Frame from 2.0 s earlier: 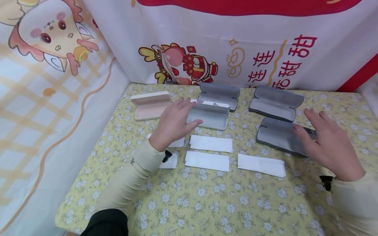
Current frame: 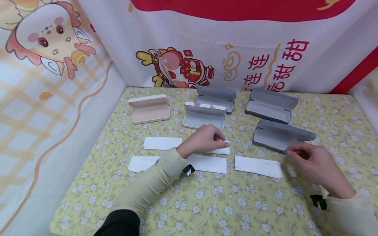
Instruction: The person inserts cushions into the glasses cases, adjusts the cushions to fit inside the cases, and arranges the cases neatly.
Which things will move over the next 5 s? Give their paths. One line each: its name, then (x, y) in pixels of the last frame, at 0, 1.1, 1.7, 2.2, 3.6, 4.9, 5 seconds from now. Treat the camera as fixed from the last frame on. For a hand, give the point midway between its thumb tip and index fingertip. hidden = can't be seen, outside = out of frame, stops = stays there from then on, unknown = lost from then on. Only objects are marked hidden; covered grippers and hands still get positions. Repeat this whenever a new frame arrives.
folded white cloth cushion: (258, 167) (258, 167) (258, 167) (258, 167) (265, 156) (279, 147) (279, 146)
left hand: (224, 145) (234, 162) (234, 161) (235, 160) (244, 148) (258, 138) (259, 137)
right hand: (281, 150) (273, 163) (273, 165) (274, 167) (280, 154) (294, 149) (295, 148)

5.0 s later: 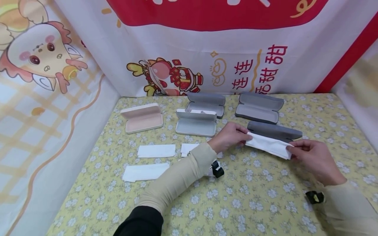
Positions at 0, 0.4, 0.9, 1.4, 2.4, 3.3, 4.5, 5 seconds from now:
left hand: (248, 138) (249, 135) (250, 133) (249, 134) (249, 135) (240, 127) (246, 129) (246, 131)
right hand: (282, 146) (286, 143) (287, 140) (287, 140) (286, 142) (300, 137) (293, 139) (292, 140)

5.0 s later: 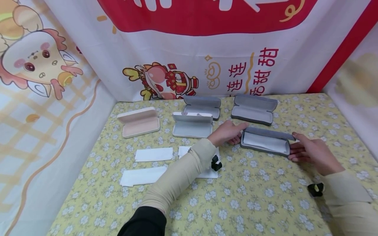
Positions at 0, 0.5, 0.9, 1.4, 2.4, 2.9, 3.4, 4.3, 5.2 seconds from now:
folded white cloth cushion: (203, 174) (203, 174) (203, 174) (203, 174) (203, 174) (203, 174) (203, 174) (203, 174) (187, 173)
left hand: (242, 132) (240, 136) (239, 139) (237, 138) (218, 145) (208, 147) (197, 150) (184, 155) (179, 164)
right hand: (286, 139) (288, 140) (285, 146) (287, 145) (262, 146) (242, 147) (231, 150) (210, 158) (210, 165)

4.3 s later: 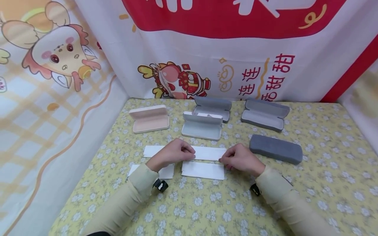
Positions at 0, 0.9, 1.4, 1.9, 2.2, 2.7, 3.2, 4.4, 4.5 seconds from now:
folded white cloth cushion: (203, 170) (202, 170) (202, 170) (205, 169) (205, 164) (205, 155) (204, 148) (202, 131) (202, 130)
left hand: (193, 154) (186, 163) (185, 164) (187, 167) (186, 165) (185, 154) (185, 146) (185, 128) (184, 127)
right hand: (218, 160) (217, 167) (218, 167) (220, 165) (221, 163) (221, 153) (219, 146) (215, 131) (215, 130)

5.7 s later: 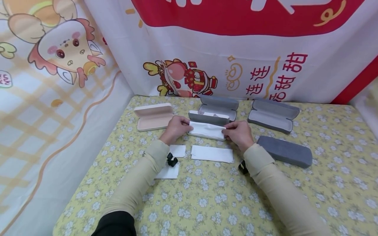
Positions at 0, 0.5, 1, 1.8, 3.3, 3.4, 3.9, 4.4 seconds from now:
left hand: (189, 126) (190, 127) (183, 123) (185, 115) (187, 122) (187, 122) (187, 125) (186, 126)
right hand: (220, 130) (221, 129) (226, 126) (227, 122) (222, 127) (222, 127) (222, 130) (222, 131)

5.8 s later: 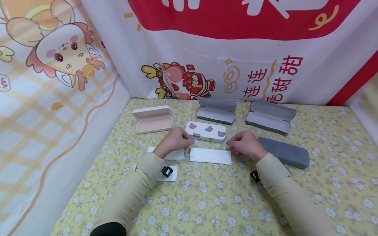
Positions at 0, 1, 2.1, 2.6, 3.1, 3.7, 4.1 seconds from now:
folded white cloth cushion: (210, 156) (211, 156) (209, 154) (213, 150) (220, 145) (233, 137) (243, 134)
left hand: (189, 144) (191, 152) (191, 149) (196, 149) (201, 145) (212, 135) (220, 132)
right hand: (225, 143) (224, 154) (224, 153) (228, 146) (235, 142) (249, 136) (257, 133)

